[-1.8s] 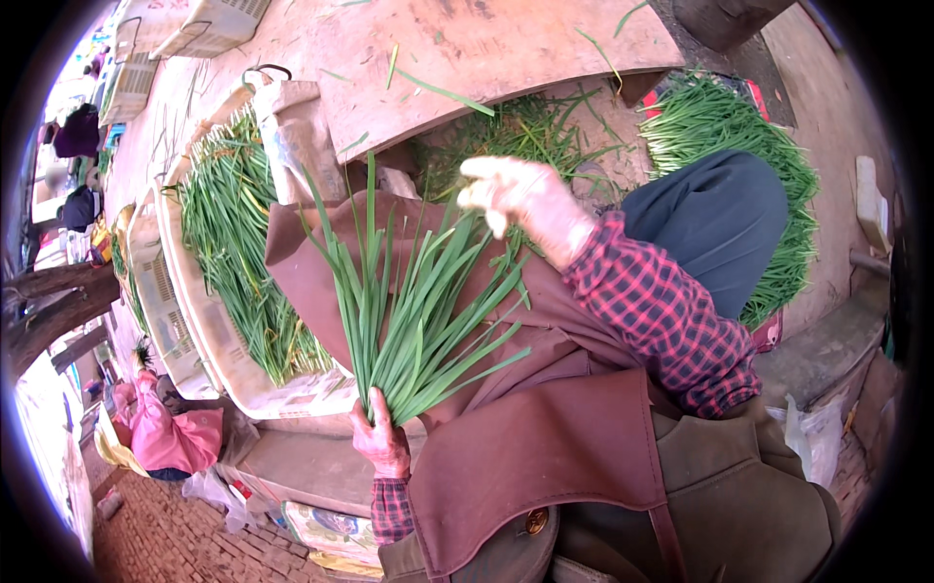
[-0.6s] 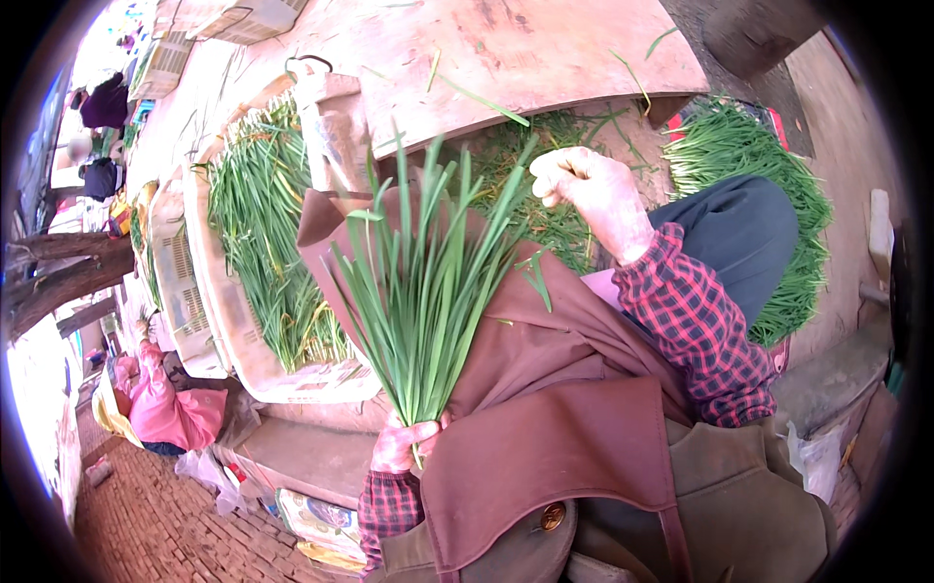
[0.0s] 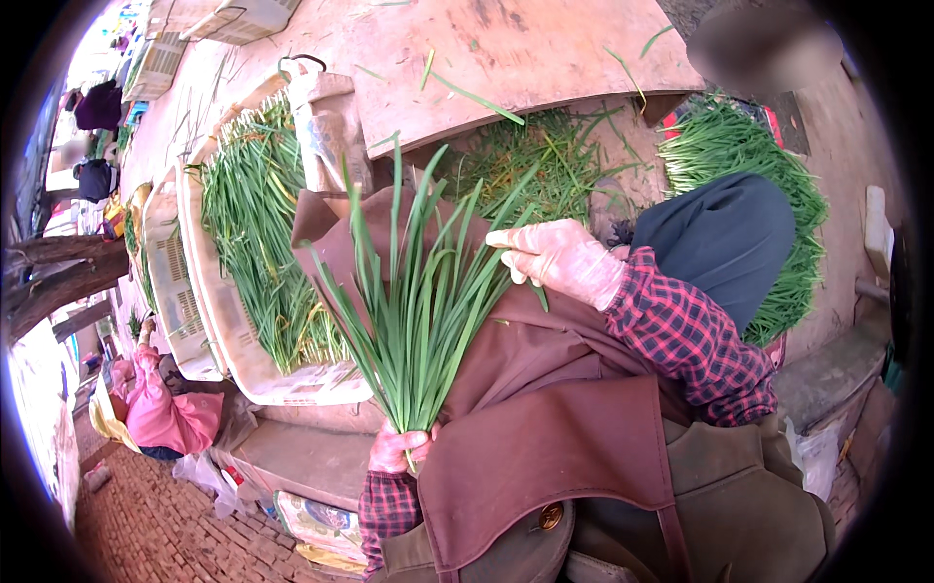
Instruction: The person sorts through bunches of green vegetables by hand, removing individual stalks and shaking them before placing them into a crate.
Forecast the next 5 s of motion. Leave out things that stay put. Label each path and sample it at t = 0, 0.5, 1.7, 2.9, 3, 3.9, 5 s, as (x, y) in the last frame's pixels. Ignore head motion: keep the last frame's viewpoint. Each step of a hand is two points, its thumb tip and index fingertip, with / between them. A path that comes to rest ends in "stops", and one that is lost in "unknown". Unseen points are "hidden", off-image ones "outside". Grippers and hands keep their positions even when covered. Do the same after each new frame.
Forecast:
bunch of green garlic chives: (413, 313) (420, 322) (424, 330) (430, 326) (430, 327) (411, 311) (404, 307)
right hand: (509, 258)/(496, 246) (531, 193)/(519, 191) (424, 220)/(441, 242) (454, 216)/(465, 226) (456, 218)/(465, 230) (527, 147)/(518, 144) (514, 245)/(512, 225)

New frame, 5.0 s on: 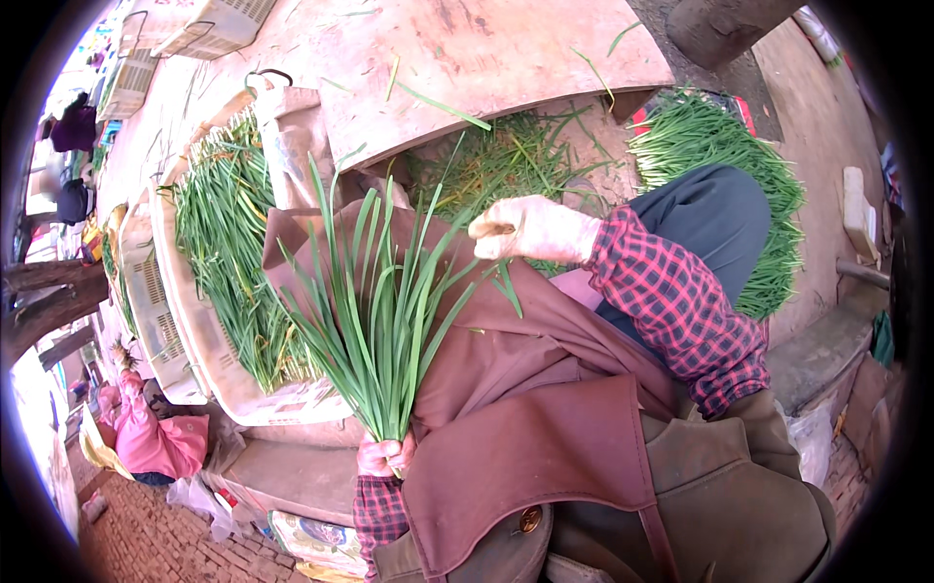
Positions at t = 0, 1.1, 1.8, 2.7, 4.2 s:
bunch of green garlic chives: (379, 321) (386, 316) (396, 323) (394, 321) (645, 65)
left hand: (390, 444)/(403, 438) (395, 442)/(411, 425) (399, 445)/(413, 422) (399, 445)/(410, 424) (568, 216)/(546, 107)
right hand: (484, 252)/(481, 233) (501, 188)/(495, 179) (450, 206)/(440, 213) (496, 152)/(483, 147) (571, 118)/(560, 101)

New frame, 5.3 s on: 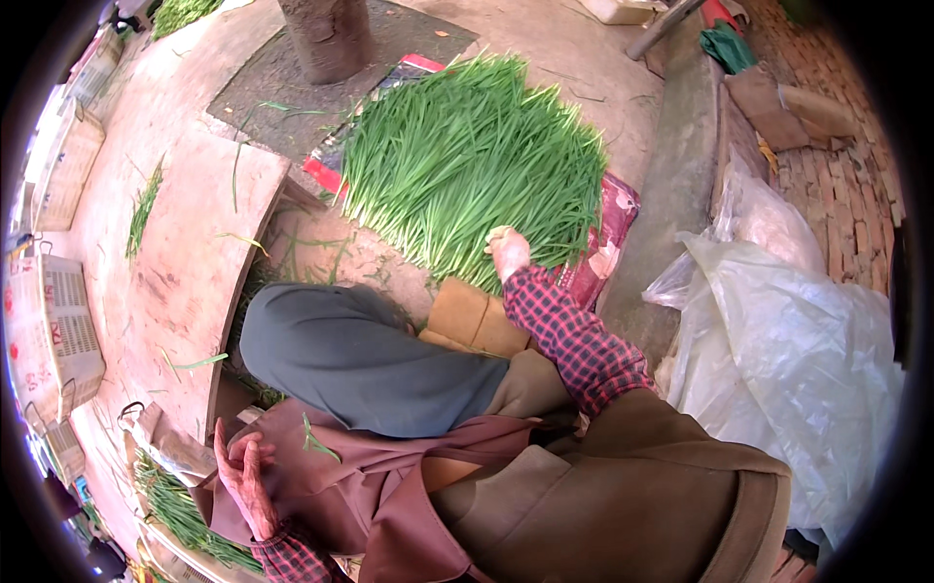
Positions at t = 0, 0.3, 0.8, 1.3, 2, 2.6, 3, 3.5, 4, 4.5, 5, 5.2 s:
bunch of garlic chives with yellowed leaves: hidden hidden hidden hidden hidden hidden hidden (285, 548) (271, 544) outside (262, 567) (252, 568)
left hand: (251, 441)/(220, 420) (215, 462)/(193, 444) (210, 511)/(201, 507) (220, 510)/(213, 507) (248, 533)/(227, 538) (259, 546)/(251, 547) (313, 566)/(300, 578) (328, 562)/(320, 567) (312, 562)/(296, 569) outside (291, 581)/(285, 563) (279, 572)/(267, 555)
right hand: (489, 233)/(492, 231) (455, 241)/(457, 211) (472, 249)/(477, 220) (479, 241)/(483, 216) (258, 195)/(259, 201) (297, 202)/(308, 199) (314, 183)/(326, 184) (315, 185)/(324, 190) (311, 181)/(322, 183) (309, 183)/(318, 187) (248, 542)/(271, 537) (290, 568)/(295, 555)

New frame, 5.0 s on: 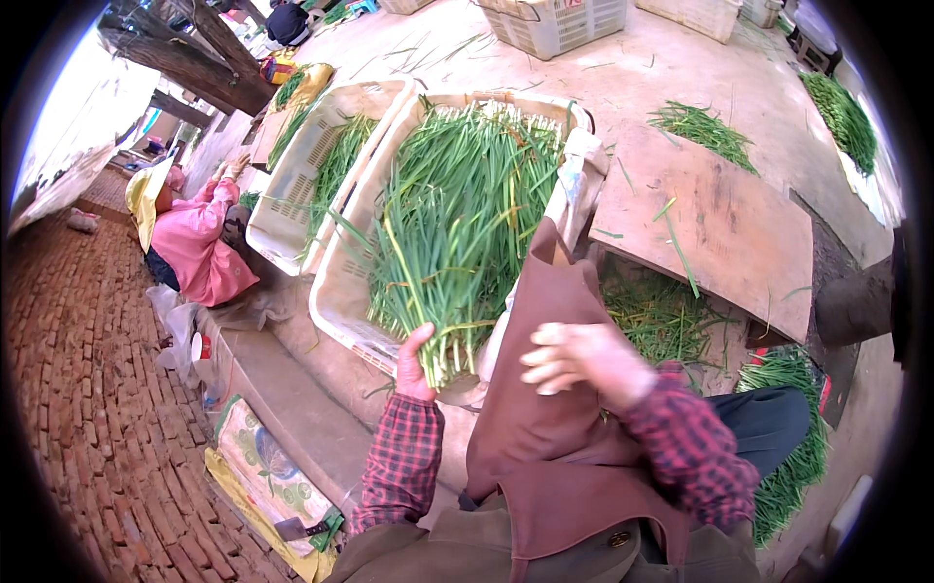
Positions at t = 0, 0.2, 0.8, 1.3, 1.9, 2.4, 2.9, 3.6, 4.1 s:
bunch of garlic chives with yellowed leaves: (438, 284) (458, 284) (714, 171) (680, 235) (685, 239) (687, 240) (667, 250) (695, 270) (723, 222)
left hand: (427, 328)/(446, 318) (475, 336)/(483, 312) (720, 263)/(704, 209) (676, 267)/(678, 268) (676, 286)/(676, 280) (681, 289)/(677, 287) (665, 308)/(664, 301) (672, 365)/(674, 345) (721, 287)/(717, 252)
right hand: (561, 328)/(539, 341) (486, 354)/(484, 349) (711, 282)/(710, 273) (708, 306)/(701, 300) (702, 307)/(698, 307) (692, 301)/(689, 304) (755, 294)/(752, 296) (725, 281)/(694, 275) (704, 259)/(705, 245)

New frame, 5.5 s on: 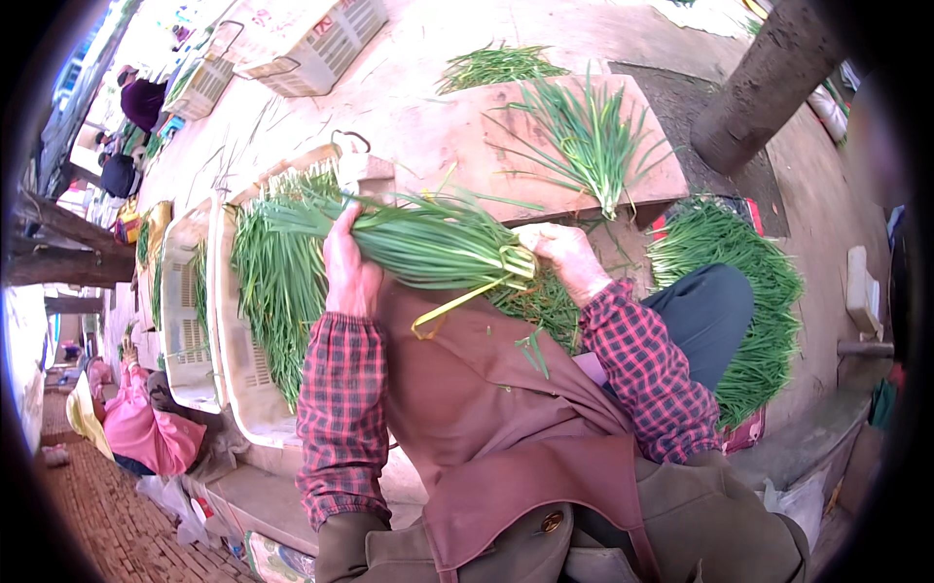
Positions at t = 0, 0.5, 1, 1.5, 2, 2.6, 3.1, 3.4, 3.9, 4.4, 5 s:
bunch of garlic chives with yellowed leaves: (416, 243) (410, 271) (410, 248) (385, 250) (387, 253) (419, 264) (384, 262) (403, 255) (403, 280) (418, 287) (403, 277)
left hand: (358, 205)/(368, 201) (356, 214)/(369, 217) (343, 208)/(360, 209) (302, 219)/(319, 217) (296, 222)/(311, 222) (338, 215)/(351, 221) (304, 216)/(313, 224) (311, 215)/(324, 223) (309, 222)/(317, 238) (321, 219)/(334, 232) (312, 221)/(322, 234)
right hand: (527, 236)/(515, 234) (542, 235)/(530, 238) (490, 272)/(500, 241) (523, 272)/(533, 242) (550, 262)/(549, 259) (483, 266)/(481, 256) (538, 274)/(539, 268) (487, 271)/(498, 262) (553, 265)/(552, 268) (491, 252)/(484, 254) (532, 297)/(539, 278)

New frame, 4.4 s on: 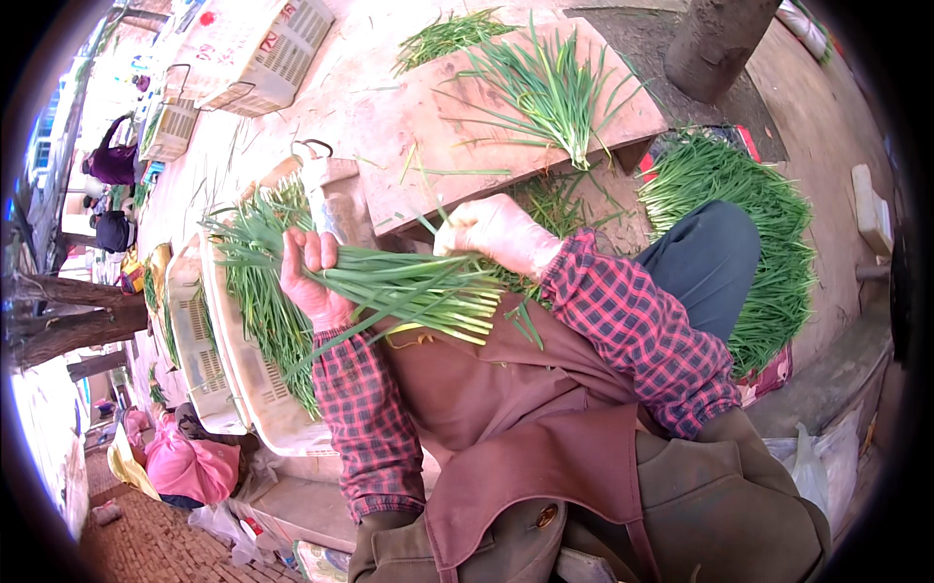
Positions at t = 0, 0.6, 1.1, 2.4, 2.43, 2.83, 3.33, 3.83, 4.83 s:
bunch of garlic chives with yellowed leaves: (387, 281) (373, 273) (343, 264) (398, 252) (398, 252) (410, 253) (374, 245) (378, 246) (400, 251)
left hand: (279, 237)/(294, 247) (274, 240)/(286, 250) (245, 245)/(259, 250) (308, 214)/(322, 220) (307, 216)/(320, 222) (318, 212)/(330, 219) (293, 235)/(302, 243) (300, 225)/(310, 230) (319, 218)/(328, 227)
right hand: (449, 232)/(445, 234) (499, 270)/(504, 249) (543, 284)/(548, 286) (516, 164)/(514, 149) (521, 158)/(519, 144) (502, 151)/(497, 146) (759, 136)/(748, 119) (455, 273)/(438, 237) (477, 243)/(479, 233)

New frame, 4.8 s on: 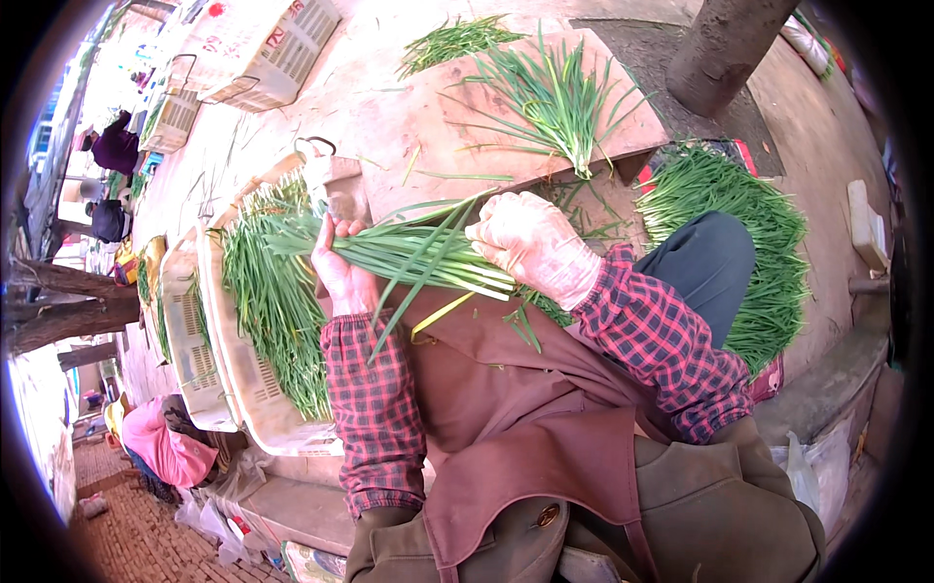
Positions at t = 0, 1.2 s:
bunch of garlic chives with yellowed leaves: (401, 252) (382, 252)
left hand: (321, 216)/(330, 225) (302, 222)/(308, 231)

